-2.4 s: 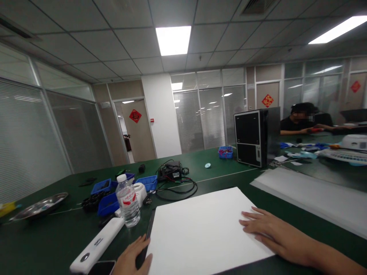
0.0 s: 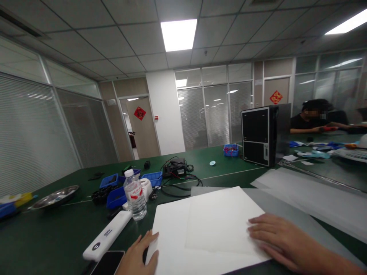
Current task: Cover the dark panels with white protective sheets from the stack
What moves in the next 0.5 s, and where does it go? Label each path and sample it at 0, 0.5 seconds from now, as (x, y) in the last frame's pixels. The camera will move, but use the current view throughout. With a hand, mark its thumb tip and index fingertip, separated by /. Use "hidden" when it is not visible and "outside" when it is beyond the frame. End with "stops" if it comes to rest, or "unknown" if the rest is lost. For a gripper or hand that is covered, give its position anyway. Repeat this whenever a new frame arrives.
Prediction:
translucent white protective sheet: (252, 222) (234, 221)
right hand: (265, 249)/(248, 237) (269, 234)/(261, 230)

